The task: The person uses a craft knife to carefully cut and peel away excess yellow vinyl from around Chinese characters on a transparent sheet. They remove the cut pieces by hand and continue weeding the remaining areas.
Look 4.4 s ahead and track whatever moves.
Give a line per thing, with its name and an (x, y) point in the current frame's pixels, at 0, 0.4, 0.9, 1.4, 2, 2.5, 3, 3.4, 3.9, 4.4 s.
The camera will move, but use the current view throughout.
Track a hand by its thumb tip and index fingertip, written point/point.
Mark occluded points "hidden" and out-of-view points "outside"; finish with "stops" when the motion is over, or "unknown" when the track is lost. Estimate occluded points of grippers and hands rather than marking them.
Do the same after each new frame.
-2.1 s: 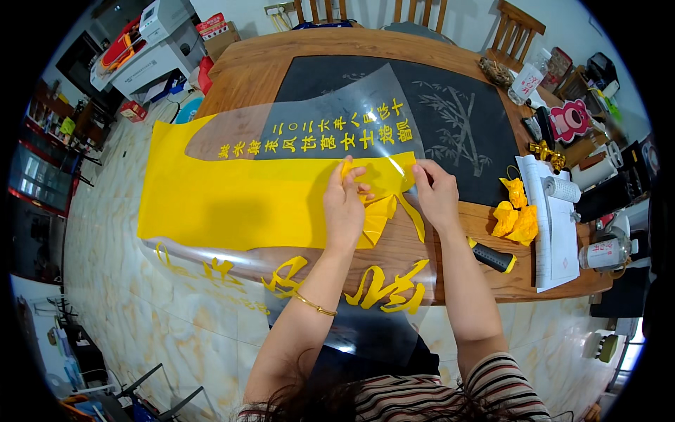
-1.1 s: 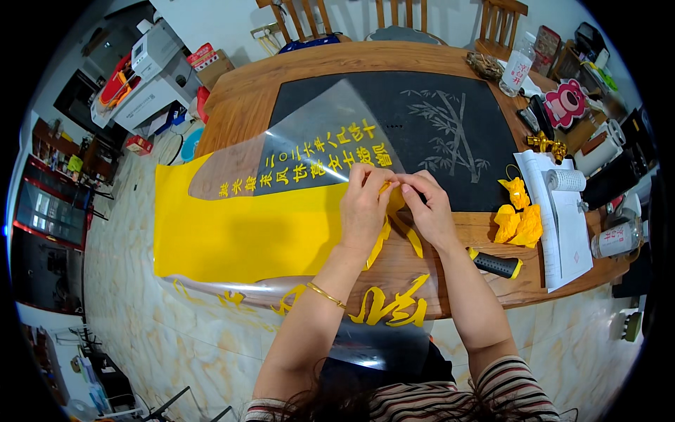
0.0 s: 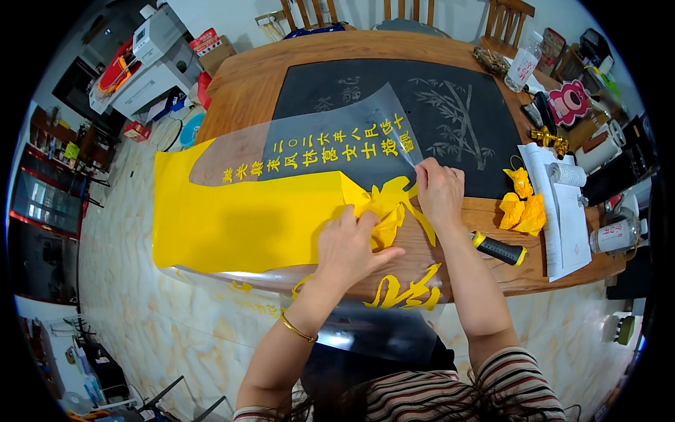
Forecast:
transparent sheet with yellow characters: (304, 219) (302, 222) (300, 219) (297, 229) stops
excess yellow vinyl: (374, 216) (347, 218) (327, 214) (269, 229) (273, 235) (287, 226) (293, 244) stops
black and yellow craft knife: (497, 249) (497, 249) (497, 249) (497, 249) (497, 249) (487, 226) (418, 227) stops
left hand: (390, 239)/(374, 222) (344, 225)/(337, 226) (292, 203)/(296, 200) (237, 218)/(231, 214) (255, 230)/(252, 223) (316, 239)/(312, 227) (378, 242)/(377, 233) stops
right hand: (418, 168)/(422, 172) (416, 170)/(421, 176) (416, 170)/(421, 176) (414, 171)/(419, 176) (476, 223)/(480, 204) (481, 233)/(483, 209) (407, 239)/(402, 219) (404, 237)/(397, 219) (400, 237)/(391, 213) (406, 227)/(391, 208)

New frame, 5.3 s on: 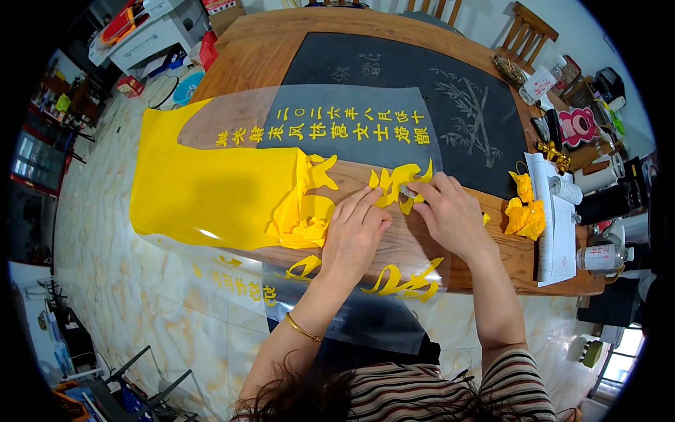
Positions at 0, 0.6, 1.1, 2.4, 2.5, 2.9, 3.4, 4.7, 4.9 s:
black and yellow craft knife: (432, 202) (432, 202) (435, 197) (442, 214) (443, 202) (441, 200) (441, 201) (434, 253) (427, 250)
left hand: (385, 223)/(382, 216) (385, 223)/(383, 216) (385, 223)/(383, 216) (386, 226)/(385, 220) (387, 226)/(386, 220) (387, 227)/(387, 220) (387, 227)/(387, 220) (384, 238)/(389, 231) (330, 233)/(327, 224)
right hand: (419, 208)/(416, 189) (418, 207)/(415, 188) (423, 189)/(414, 176) (430, 216)/(423, 195) (430, 205)/(425, 187) (429, 201)/(425, 186) (428, 202)/(423, 185) (416, 255)/(405, 232) (409, 252)/(406, 223)

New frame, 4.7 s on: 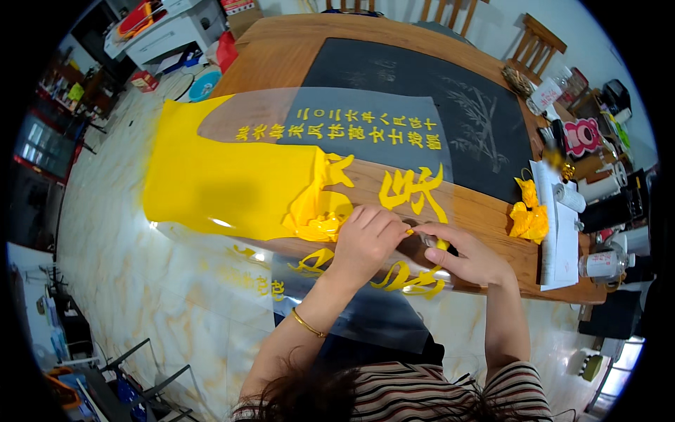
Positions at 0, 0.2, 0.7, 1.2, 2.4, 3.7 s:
excess yellow vinyl: (307, 207) (311, 203) (267, 190) (273, 194) (286, 191) (309, 190)
black and yellow craft knife: (445, 248) (439, 245) (452, 235) (447, 233) (395, 236) (401, 211)
left hand: (397, 235)/(402, 228) (346, 228)/(344, 218) (240, 193)/(239, 176) (246, 188)/(248, 185) (307, 198)/(313, 186) (363, 200)/(356, 199)
right hand: (427, 252)/(417, 230) (420, 250)/(418, 223) (433, 237)/(433, 209) (437, 243)/(441, 214) (385, 238)/(376, 222) (388, 214)/(383, 187)

